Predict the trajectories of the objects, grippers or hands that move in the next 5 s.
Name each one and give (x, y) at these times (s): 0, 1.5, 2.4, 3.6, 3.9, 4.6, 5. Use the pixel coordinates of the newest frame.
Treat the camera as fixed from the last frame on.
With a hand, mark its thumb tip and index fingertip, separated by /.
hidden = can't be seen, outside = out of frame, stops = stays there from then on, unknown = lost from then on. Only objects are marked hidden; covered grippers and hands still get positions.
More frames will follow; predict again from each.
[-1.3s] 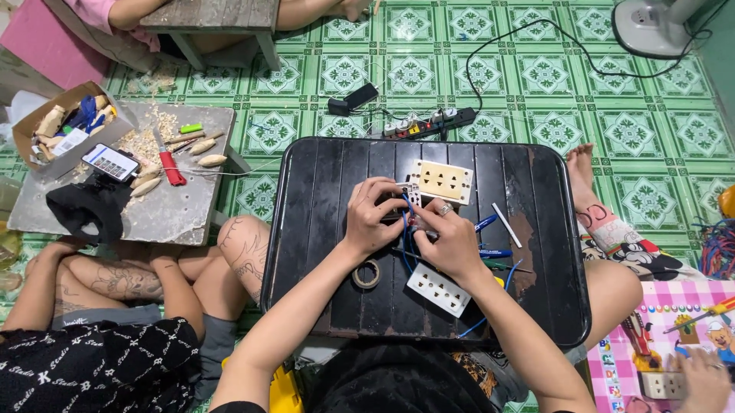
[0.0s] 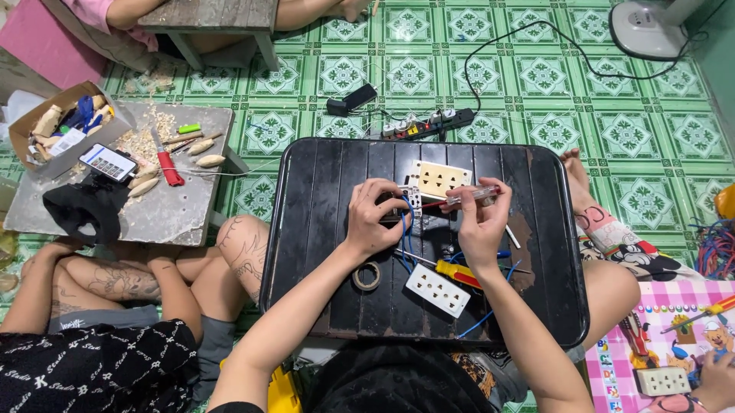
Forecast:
right hand: (469, 191)/(483, 180) (457, 193)/(477, 169) (460, 195)/(472, 182) (457, 195)/(474, 184) (459, 194)/(475, 183) (454, 215)/(464, 204) (455, 213)/(458, 204)

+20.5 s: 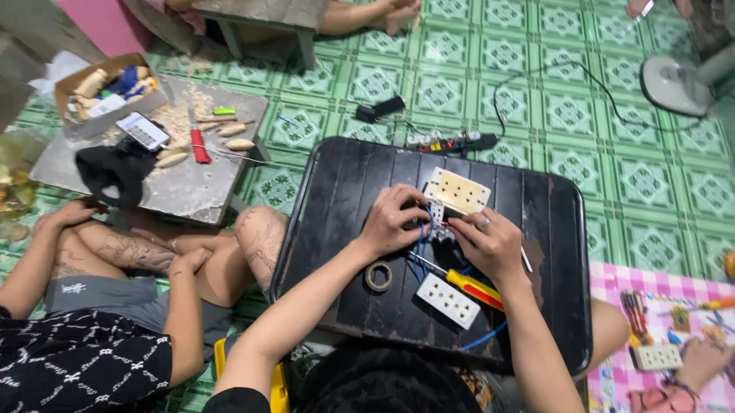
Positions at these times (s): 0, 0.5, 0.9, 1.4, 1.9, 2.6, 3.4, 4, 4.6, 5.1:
clear-handled tester screwdriver with red shaft: (472, 224) (471, 224) (467, 224) (470, 223) (711, 188) (474, 224) stops
right hand: (452, 222)/(455, 224) (451, 223)/(453, 224) (450, 223)/(451, 226) (451, 224)/(454, 226) outside/(721, 169) (455, 225)/(454, 224) stops

